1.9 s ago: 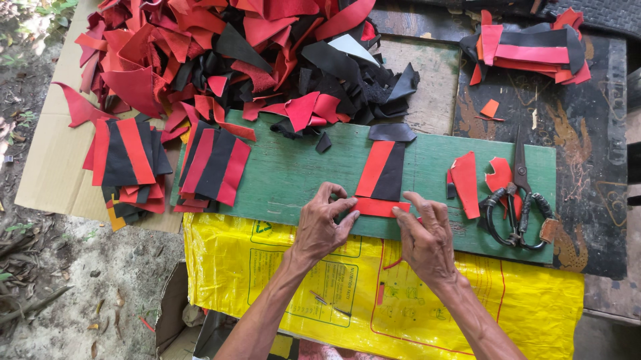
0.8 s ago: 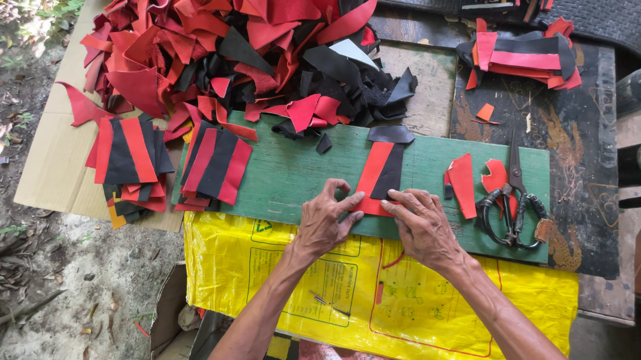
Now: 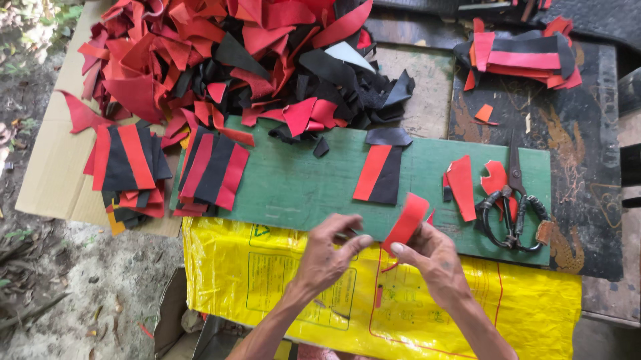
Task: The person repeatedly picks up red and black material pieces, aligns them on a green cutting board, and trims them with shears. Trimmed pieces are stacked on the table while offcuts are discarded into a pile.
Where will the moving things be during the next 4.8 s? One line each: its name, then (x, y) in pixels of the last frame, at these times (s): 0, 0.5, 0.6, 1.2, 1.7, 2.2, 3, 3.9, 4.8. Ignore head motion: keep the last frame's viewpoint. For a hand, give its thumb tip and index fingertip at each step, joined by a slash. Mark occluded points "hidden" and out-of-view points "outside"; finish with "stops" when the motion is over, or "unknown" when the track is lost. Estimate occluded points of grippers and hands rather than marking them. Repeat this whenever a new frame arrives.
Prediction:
red leather strip: (406, 223) (365, 214) (366, 209) (365, 207) (367, 204) (371, 202) (366, 203) (368, 201) (368, 198)
left hand: (370, 240)/(364, 220) (347, 208)/(342, 195) (348, 205)/(342, 196) (349, 216)/(349, 195) (351, 213)/(350, 190) (357, 198)/(353, 184) (349, 209)/(349, 190) (348, 207)/(355, 191) (341, 177)/(343, 164)
right hand: (392, 249)/(391, 236) (399, 229)/(399, 212) (392, 231)/(391, 210) (391, 221)/(390, 207) (394, 220)/(390, 208) (394, 216)/(389, 206) (393, 219)/(391, 206) (388, 216)/(387, 201) (393, 213)/(389, 197)

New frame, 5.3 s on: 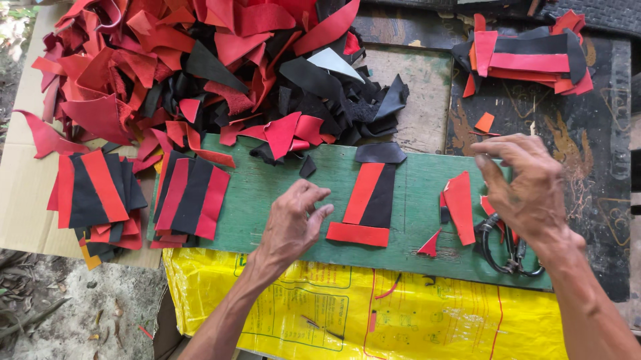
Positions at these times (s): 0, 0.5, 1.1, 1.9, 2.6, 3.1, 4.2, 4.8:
red leather strip: (358, 235) (360, 228) (361, 229) (363, 237) (475, 104) (490, 84) (498, 44) (475, 47)
orange-red and black leather panel: (371, 195) (371, 195) (369, 193) (371, 199) (567, 41) (555, 50) (542, 52) (512, 50)
black leather strip: (380, 153) (378, 147) (372, 155) (374, 159) (639, 29) (615, 33) (592, 54) (568, 51)
left hand: (328, 207)/(327, 191) (345, 221)/(332, 199) (348, 223)/(338, 211) (351, 223)/(341, 211) (503, 85)/(494, 81) (471, 93)/(465, 87) (494, 28)/(495, 22) (453, 63)/(447, 70)
right hand: (477, 159)/(474, 149) (394, 152)/(394, 132) (376, 164)/(377, 145) (390, 170)/(383, 153) (617, 31)/(619, 22) (608, 40)/(618, 30) (612, 47)/(619, 37) (571, 97)/(569, 97)

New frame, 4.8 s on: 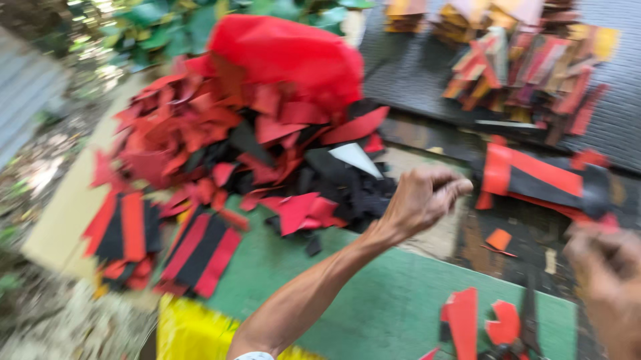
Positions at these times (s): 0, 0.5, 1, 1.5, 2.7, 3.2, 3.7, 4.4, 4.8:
black and crimson rectangular leather panel: (208, 257) (226, 228) (282, 260) (355, 301) (355, 301) (353, 292) (356, 284) (359, 272) (361, 272)
tapered red leather offcut: (463, 320) (463, 320) (457, 328) stops
left hand: (462, 185)/(457, 187) (208, 253)/(185, 231) (250, 277)/(248, 260) (218, 248)/(177, 219) (195, 253)/(172, 232) (325, 325)/(335, 281) (329, 293)/(336, 260) (334, 286)/(342, 258) (337, 284)/(344, 257)
right hand: (580, 238)/(577, 238) (372, 310)/(374, 304) (389, 284)/(407, 259) (402, 299)/(408, 286) (401, 307)/(404, 290) (351, 341)/(359, 306) (361, 332)/(366, 301) (360, 318)/(366, 294) (375, 309)/(370, 289)

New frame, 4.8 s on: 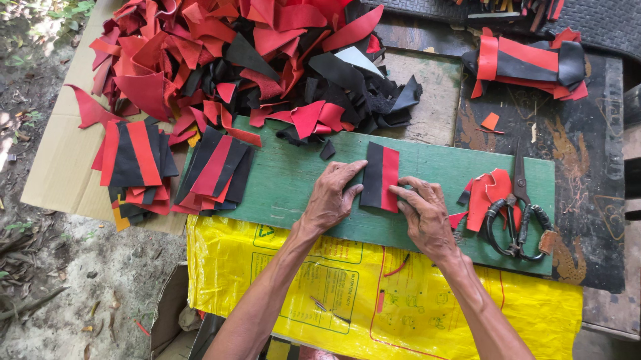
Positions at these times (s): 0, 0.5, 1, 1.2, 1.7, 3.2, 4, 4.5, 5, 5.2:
black and crimson rectangular leather panel: (381, 177) (379, 178) (383, 179) (382, 177) (382, 177) (381, 178) (368, 178) (336, 178) (243, 174) (242, 173)
crimson and black leather panel: (218, 167) (218, 167) (231, 162) (230, 158) (156, 128) (168, 142) stops
black and orange-red tapered leather panel: hidden hidden hidden hidden (215, 168) (215, 168) (216, 163) (160, 142) (197, 135) (277, 160)
left hand: (360, 190)/(366, 161) (363, 191)/(366, 164) (236, 177)/(205, 155) (236, 176)/(210, 160) (158, 141)/(152, 136) (362, 212)/(372, 173) (214, 165)/(193, 147) (148, 140)/(136, 128) (185, 139)/(173, 124) (263, 159)/(259, 150)
right hand: (400, 205)/(393, 187) (395, 208)/(392, 189) (397, 207)/(397, 189) (395, 207)/(395, 190) (395, 207)/(394, 188) (396, 204)/(392, 174) (382, 174)/(388, 157) (355, 169)/(356, 161) (302, 164)/(297, 152) (346, 177)/(342, 168)

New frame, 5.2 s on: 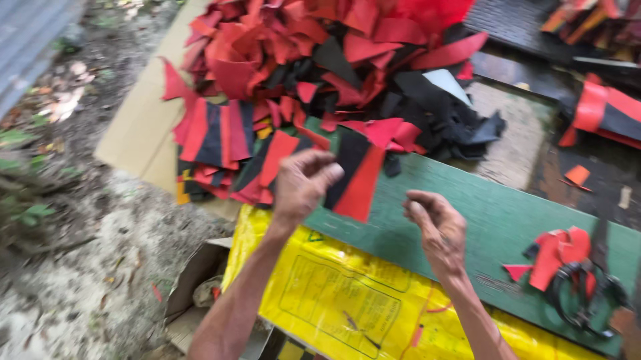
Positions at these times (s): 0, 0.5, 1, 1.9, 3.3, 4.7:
black and orange-red tapered leather panel: (354, 175) (448, 215) (449, 210) (449, 213) (454, 212) (389, 198)
bunch of red and black leather panels: (275, 165) (275, 165) (275, 165) (275, 165) (291, 163) (371, 197)
left hand: (338, 170)/(334, 159) (437, 204)/(432, 189) (418, 230)/(435, 199) (417, 226)/(438, 199) (312, 188)/(283, 157) (281, 178)/(264, 148)
right hand: (414, 205)/(411, 194) (475, 239)/(478, 221) (464, 240)/(467, 215) (462, 243)/(468, 219) (469, 242)/(468, 219) (387, 188)/(392, 167)

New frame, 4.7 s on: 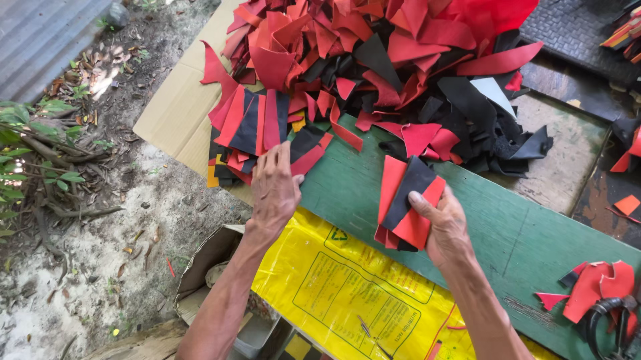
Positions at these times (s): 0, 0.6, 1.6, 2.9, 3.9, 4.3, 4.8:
black and orange-red tapered leather panel: (415, 203) (400, 203) (375, 198) (312, 150) stops
bunch of red and black leather panels: (396, 200) (381, 196) (355, 194) (300, 162) stops
black and crimson tapered leather panel: (309, 152) (300, 166) (249, 126) (374, 178) (457, 237) (470, 237) (480, 239)
crimson and black tapered leather panel: hidden hidden (280, 123) (421, 205) (432, 232) (402, 203) (369, 192)
left hand: (304, 171)/(290, 140) (292, 168)/(280, 157) (252, 121)/(244, 127) (360, 167)/(365, 172) (399, 207)/(399, 202) (400, 203)/(394, 186) (468, 241)/(466, 206)
right hand: (413, 193)/(420, 172) (403, 196)/(402, 183) (376, 190)/(375, 173) (438, 219)/(427, 200) (484, 222)/(484, 216) (500, 226)/(502, 215) (470, 277)/(487, 250)

